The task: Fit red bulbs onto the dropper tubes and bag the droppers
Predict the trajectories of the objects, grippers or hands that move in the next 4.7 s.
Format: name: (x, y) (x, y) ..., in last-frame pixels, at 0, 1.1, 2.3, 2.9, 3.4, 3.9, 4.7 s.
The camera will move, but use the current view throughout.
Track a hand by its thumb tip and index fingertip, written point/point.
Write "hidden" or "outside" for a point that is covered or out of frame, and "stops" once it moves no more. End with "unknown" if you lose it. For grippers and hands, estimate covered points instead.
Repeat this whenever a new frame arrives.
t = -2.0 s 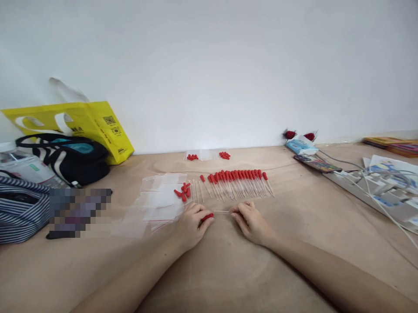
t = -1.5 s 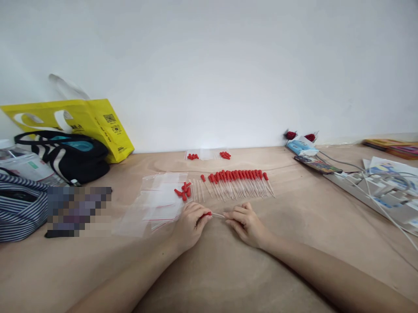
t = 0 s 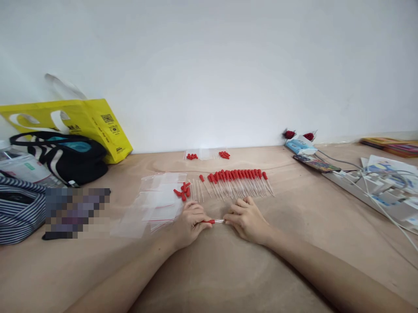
red rubber bulb: hidden (181, 197) (208, 212) (206, 219) (210, 224) (211, 223) (210, 179)
clear dropper tube: hidden hidden (224, 213) (222, 219) (223, 224) (222, 224) hidden
left hand: (213, 222)/(213, 225) (185, 199)/(183, 200) (209, 213)/(211, 214) (212, 219)/(212, 222) (214, 224)/(215, 228) (213, 222)/(214, 226) (181, 200)/(173, 189)
right hand: (226, 221)/(225, 223) (201, 192)/(204, 192) (234, 218)/(228, 219) (233, 222)/(223, 221) (232, 224)/(226, 226) (229, 223)/(224, 227) (211, 186)/(211, 186)

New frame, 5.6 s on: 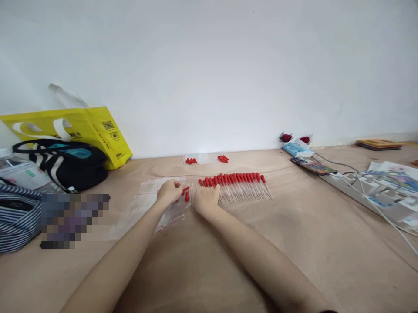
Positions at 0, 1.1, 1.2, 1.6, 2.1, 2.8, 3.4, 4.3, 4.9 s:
red rubber bulb: (178, 184) (205, 220) (206, 219) (206, 218) (208, 225) (208, 223) (203, 182) hidden hidden
clear dropper tube: hidden (224, 216) (223, 215) (219, 219) (219, 225) (216, 224) hidden hidden hidden
red rubber bulb: (186, 190) (186, 190) (186, 190) (186, 190) (186, 190) (186, 190) (186, 190) (182, 186) (205, 224)
left hand: (184, 185)/(182, 189) (208, 221)/(210, 219) (208, 221)/(211, 217) (210, 219)/(212, 223) (211, 227)/(212, 232) (210, 224)/(213, 228) (182, 209)/(178, 210) (184, 189)/(182, 191) (206, 227)/(210, 227)
right hand: (199, 197)/(199, 197) (231, 216)/(233, 220) (231, 215)/(230, 219) (226, 223)/(219, 223) (226, 226)/(221, 228) (223, 229)/(219, 230) (204, 191)/(203, 187) (194, 194)/(197, 195) (235, 215)/(237, 216)

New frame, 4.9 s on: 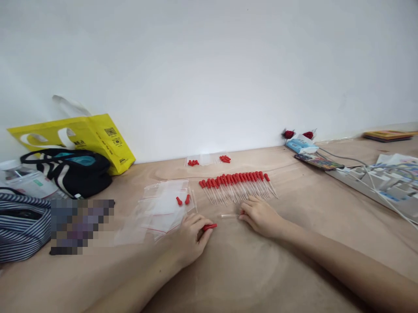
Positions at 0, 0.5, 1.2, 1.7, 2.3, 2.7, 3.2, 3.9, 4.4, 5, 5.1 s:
red rubber bulb: (210, 227) (214, 225) (213, 219) (210, 223) (215, 233) (216, 229) (207, 185) hidden hidden hidden hidden
clear dropper tube: (230, 216) (231, 220) (226, 216) (225, 223) (225, 232) (226, 230) hidden hidden hidden hidden hidden
red rubber bulb: (179, 201) (179, 201) (179, 201) (179, 201) (179, 201) (179, 201) (179, 201) (185, 203) (190, 206) (211, 216) (211, 216)
clear dropper tube: hidden hidden hidden hidden hidden hidden hidden hidden (216, 199) (226, 212) (225, 212)
left hand: (211, 230)/(215, 230) (215, 226)/(219, 221) (212, 220)/(217, 221) (215, 222)/(218, 227) (220, 234)/(221, 240) (216, 228)/(220, 231) (182, 213)/(178, 207) (181, 201)/(182, 202) (192, 206)/(194, 200) (214, 218)/(218, 215) (214, 218)/(218, 215)
right hand: (240, 216)/(242, 217) (238, 220)/(233, 214) (236, 220)/(234, 223) (232, 226)/(231, 228) (232, 230)/(229, 234) (232, 233)/(229, 233) (209, 194)/(208, 192) (195, 200)/(198, 202) (223, 199)/(220, 199) (236, 215)/(229, 215) (235, 216)/(228, 214)

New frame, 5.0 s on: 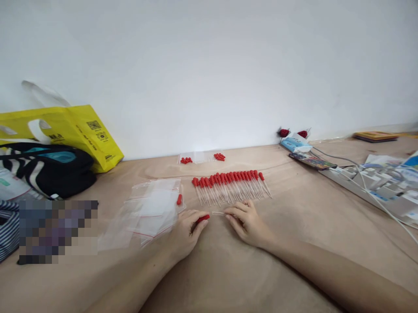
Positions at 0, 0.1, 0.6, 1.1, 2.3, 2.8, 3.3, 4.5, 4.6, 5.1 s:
red rubber bulb: (202, 218) (202, 218) (200, 220) (207, 233) (200, 184) hidden hidden hidden hidden hidden
clear dropper tube: (219, 214) (218, 213) (213, 220) (217, 230) hidden hidden hidden hidden hidden hidden
red rubber bulb: (180, 200) (180, 200) (180, 200) (180, 200) (180, 200) (178, 200) (176, 199) (206, 219) (206, 220) (204, 227)
clear dropper tube: (183, 190) (183, 190) (183, 190) (183, 190) (183, 190) (182, 191) (196, 203) (221, 219) (220, 218) (218, 226)
left hand: (205, 220)/(210, 217) (206, 220)/(210, 217) (205, 219)/(207, 223) (211, 233)/(212, 238) (180, 210)/(178, 204) (176, 202)/(180, 199) (176, 201)/(177, 196) (208, 222)/(211, 218) (208, 221)/(211, 219) (209, 225)/(211, 227)
right hand: (229, 217)/(222, 216) (228, 218)/(221, 216) (222, 227)/(215, 225) (225, 229)/(221, 233) (203, 192)/(202, 190) (183, 200)/(188, 201) (211, 209)/(210, 209) (228, 220)/(222, 217) (228, 221)/(221, 219) (226, 229)/(217, 228)

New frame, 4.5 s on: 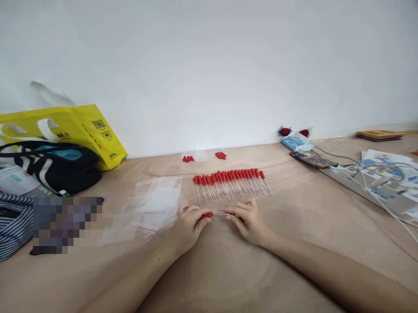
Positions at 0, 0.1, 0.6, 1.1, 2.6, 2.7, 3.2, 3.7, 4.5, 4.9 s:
red rubber bulb: (207, 215) (207, 215) (205, 221) (208, 226) (215, 174) stops
clear dropper tube: (221, 214) (220, 213) (218, 221) (218, 224) hidden hidden hidden hidden hidden hidden
clear zip bag: hidden hidden hidden hidden hidden hidden (159, 219) (160, 219) (164, 206) (209, 254)
left hand: (209, 218)/(212, 214) (209, 217)/(212, 215) (210, 221)/(212, 223) (213, 225)/(214, 230) (204, 218)/(205, 222) (204, 219)/(205, 222) (204, 220)/(210, 215) (163, 206)/(161, 208) (176, 195)/(174, 200) (206, 280)/(220, 239)
right hand: (229, 215)/(223, 213) (228, 217)/(221, 215) (226, 225)/(217, 223) (225, 225)/(218, 226) (219, 182)/(220, 181) (218, 183)/(219, 183) (236, 241)/(221, 222) (234, 243)/(221, 221) (234, 242)/(221, 222) (236, 239)/(224, 222)

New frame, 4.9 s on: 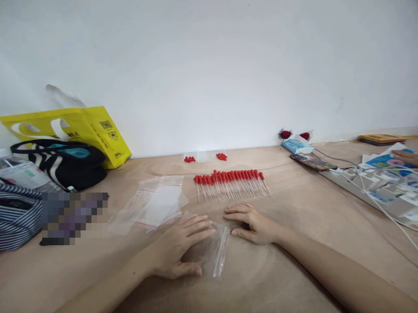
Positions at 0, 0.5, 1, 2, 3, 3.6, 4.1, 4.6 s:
clear zip bag: (208, 248) (209, 225) (211, 223) (221, 221) stops
dropper with red bulb: (264, 181) (264, 181) (264, 181) (263, 179) (241, 207) (222, 221) stops
left hand: (204, 273)/(219, 235) (223, 243)/(221, 216) (220, 237)/(218, 211) (211, 233)/(216, 214) (207, 234)/(211, 216) (205, 236)/(212, 221) stops
right hand: (234, 236)/(223, 220) (237, 239)/(229, 227) (241, 263)/(220, 238) (259, 177)/(259, 176) (241, 208)/(243, 205) (253, 191)/(250, 192) (251, 170)/(254, 172) unknown

